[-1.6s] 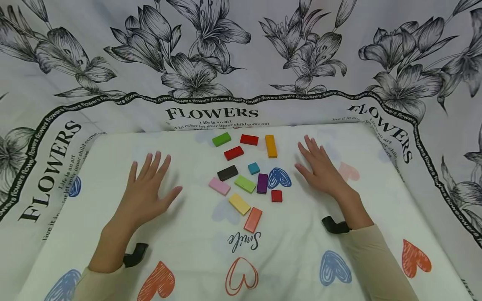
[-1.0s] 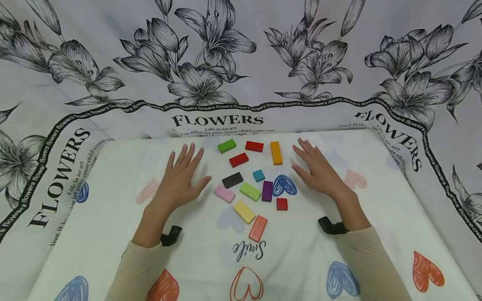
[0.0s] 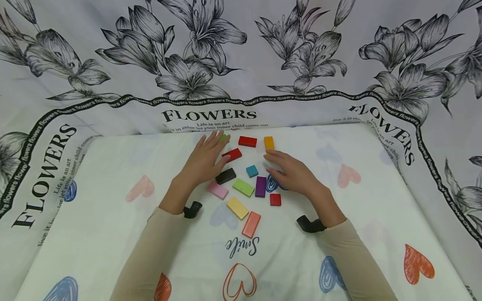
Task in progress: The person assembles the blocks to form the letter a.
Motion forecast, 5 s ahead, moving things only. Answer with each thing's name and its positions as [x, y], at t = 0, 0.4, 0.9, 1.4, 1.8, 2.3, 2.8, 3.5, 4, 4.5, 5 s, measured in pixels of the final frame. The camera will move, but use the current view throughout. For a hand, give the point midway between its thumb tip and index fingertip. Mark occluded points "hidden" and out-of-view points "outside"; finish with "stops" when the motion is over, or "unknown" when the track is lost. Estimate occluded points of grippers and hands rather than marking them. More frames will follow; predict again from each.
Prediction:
small teal square block: [252, 171] [252, 171] [252, 171] [253, 172] [254, 172] [254, 172] [268, 167] [272, 163] stops
left hand: [224, 147] [241, 143] [257, 141] [265, 146] [263, 152] [266, 150] stops
right hand: [260, 165] [253, 170] [246, 172] [249, 175] [250, 176] [249, 176] [262, 169] [267, 167] [267, 166] [267, 165] [269, 159]

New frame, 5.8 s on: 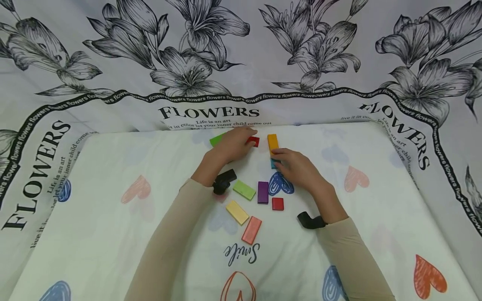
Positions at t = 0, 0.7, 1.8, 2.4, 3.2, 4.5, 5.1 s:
left hand: [252, 138] [250, 143] [246, 143] [249, 141] [256, 138] [225, 136] [220, 139]

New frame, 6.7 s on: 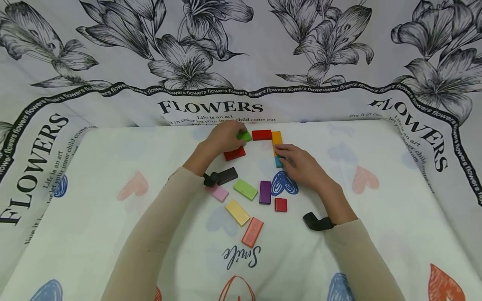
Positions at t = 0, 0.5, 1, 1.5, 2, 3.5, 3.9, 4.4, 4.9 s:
purple rectangular block: [265, 192] [265, 192] [265, 192] [265, 192] [265, 192] [266, 192] [266, 192] [270, 185] [282, 184]
left hand: [241, 137] [242, 137] [243, 138] [238, 137] [231, 148] [268, 195] [266, 196] [268, 188] [281, 188]

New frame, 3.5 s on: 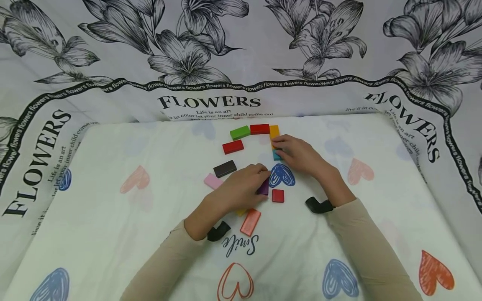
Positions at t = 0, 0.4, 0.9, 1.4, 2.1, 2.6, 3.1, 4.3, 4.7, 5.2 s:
purple rectangular block: [264, 185] [264, 185] [267, 178] [279, 177] [282, 173] [282, 172] stops
left hand: [266, 187] [263, 188] [266, 181] [278, 180] [278, 179] [278, 178] [278, 175] [277, 176] [281, 175] [272, 169]

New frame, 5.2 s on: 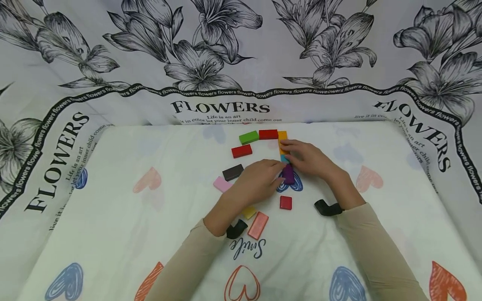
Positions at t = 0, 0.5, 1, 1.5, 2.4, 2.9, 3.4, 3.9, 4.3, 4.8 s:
red rectangular block: [242, 151] [242, 151] [242, 151] [242, 150] [245, 152] [256, 154] [267, 159] [271, 160] stops
left hand: [280, 173] [247, 152] [237, 148] [236, 152] [241, 153] [252, 156] [263, 161] [267, 161] stops

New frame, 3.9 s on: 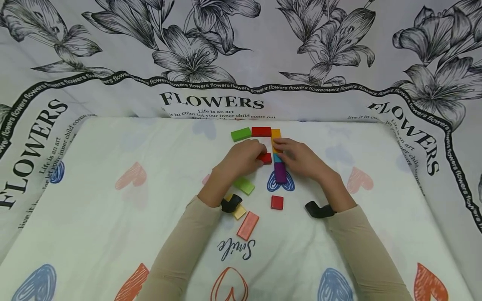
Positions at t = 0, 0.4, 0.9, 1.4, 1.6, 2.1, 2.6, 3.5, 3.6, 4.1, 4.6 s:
black rectangular block: [219, 172] [219, 172] [219, 172] [219, 172] [219, 172] [219, 172] [219, 172] [219, 172] [230, 172] stops
left hand: [260, 160] [261, 160] [262, 161] [261, 160] [262, 160] [262, 160] [259, 154] [229, 165] [227, 167] [225, 168] [217, 171]

